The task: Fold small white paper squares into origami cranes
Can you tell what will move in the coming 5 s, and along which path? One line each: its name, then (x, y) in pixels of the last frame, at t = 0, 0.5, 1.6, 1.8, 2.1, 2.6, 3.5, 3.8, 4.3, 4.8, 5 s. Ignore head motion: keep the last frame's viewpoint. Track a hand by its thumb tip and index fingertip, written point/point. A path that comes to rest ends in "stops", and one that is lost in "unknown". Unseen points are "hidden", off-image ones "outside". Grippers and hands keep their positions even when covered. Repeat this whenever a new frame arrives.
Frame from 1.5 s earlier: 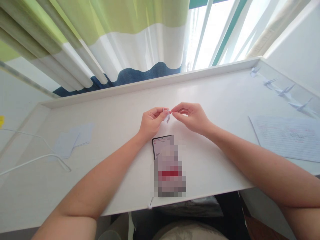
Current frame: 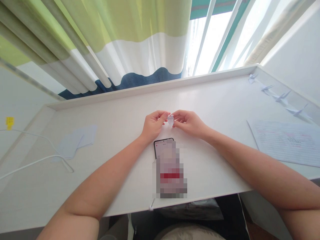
small white origami crane: (170, 120) (170, 119) (263, 92) (264, 90) (263, 95) stops
black smartphone with charm strap: (169, 167) (169, 167) (169, 167) (169, 167) (169, 167) (169, 167) (170, 165) (173, 150) (172, 145) (173, 148) (173, 148)
left hand: (171, 112)/(170, 116) (171, 112)/(170, 112) (262, 92)/(261, 86) (260, 91)/(261, 85) (258, 83)/(252, 78) (144, 130)/(146, 125) (167, 201)/(157, 157) (171, 181)/(162, 146) (170, 172)/(164, 142) (128, 152)/(124, 139) (92, 156)/(88, 145)
right hand: (172, 123)/(169, 121) (177, 119)/(171, 117) (262, 98)/(258, 95) (262, 97)/(261, 91) (266, 99)/(283, 84) (196, 129)/(191, 120) (186, 197)/(177, 152) (184, 174)/(181, 137) (181, 167)/(181, 132) (175, 153)/(168, 131) (143, 155)/(132, 142)

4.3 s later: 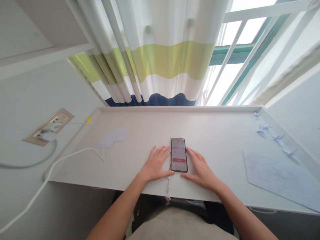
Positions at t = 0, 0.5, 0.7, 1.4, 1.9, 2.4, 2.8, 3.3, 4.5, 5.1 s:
small white paper square: hidden hidden hidden (108, 145) (112, 143) (111, 146) (122, 136) (186, 121) (177, 129) (176, 131)
left hand: (174, 174)/(173, 151) (146, 152)/(146, 142) (123, 149)/(121, 141) (109, 153)/(104, 146) (108, 154)/(110, 149) (109, 154)/(111, 147) (120, 142)/(119, 136) (180, 120)/(178, 116) (176, 125)/(174, 125) (174, 129)/(172, 130)
right hand: (183, 173)/(187, 147) (180, 160)/(178, 144) (158, 157)/(152, 146) (111, 149)/(113, 148) (116, 147)/(117, 149) (119, 146)/(118, 149) (126, 131)/(125, 133) (188, 120)/(189, 121) (183, 129)/(186, 129) (182, 133)/(182, 133)

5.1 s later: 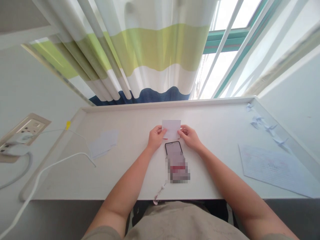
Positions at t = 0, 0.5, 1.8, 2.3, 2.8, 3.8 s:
small white paper square: (171, 129) (175, 133) (175, 134) (175, 136) stops
left hand: (169, 129)/(167, 128) (171, 131)/(169, 131) (172, 134)/(170, 130) (173, 136)/(170, 131) (172, 133)/(171, 132) (171, 132)/(169, 134)

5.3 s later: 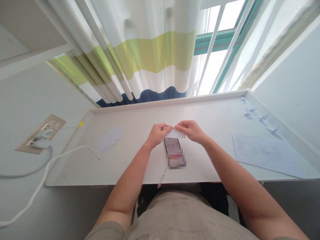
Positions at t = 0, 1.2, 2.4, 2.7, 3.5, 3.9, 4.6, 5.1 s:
small white paper square: (174, 133) (175, 131) (175, 134) (174, 132) (173, 126) (170, 126) (169, 127) (172, 117)
left hand: (175, 127)/(172, 130) (174, 127)/(172, 129) (176, 129)/(173, 133) (175, 127)/(173, 129) (172, 120)/(171, 124) (171, 120)/(170, 126) (167, 117)/(168, 126) (170, 120)/(170, 122)
right hand: (174, 127)/(176, 131) (176, 125)/(178, 131) (174, 127)/(177, 132) (175, 125)/(176, 129) (173, 118)/(175, 123) (170, 120)/(171, 125) (170, 122)/(173, 127) (176, 115)/(178, 119)

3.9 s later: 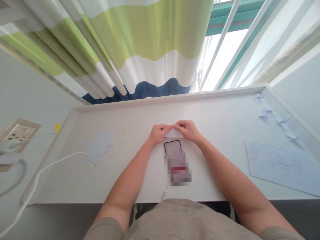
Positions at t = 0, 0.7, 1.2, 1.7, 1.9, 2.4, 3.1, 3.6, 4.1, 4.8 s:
small white paper square: (173, 133) (171, 134) (174, 121) (173, 125) (173, 125) (173, 124) (173, 126) (169, 123) (173, 127) (172, 123)
left hand: (173, 126)/(172, 132) (169, 122)/(169, 130) (172, 126)/(172, 127) (172, 126)/(169, 132) (172, 127)/(169, 131) (174, 128)/(171, 132) (174, 128)/(168, 135) (173, 127)/(167, 132) (178, 134)/(171, 134) (170, 125)/(169, 125)
right hand: (172, 126)/(173, 130) (173, 128)/(175, 132) (179, 120)/(181, 123) (174, 124)/(177, 129) (174, 123)/(177, 129) (175, 123)/(176, 127) (175, 124)/(179, 128) (172, 129)/(170, 129) (175, 128)/(174, 131) (176, 124)/(176, 125)

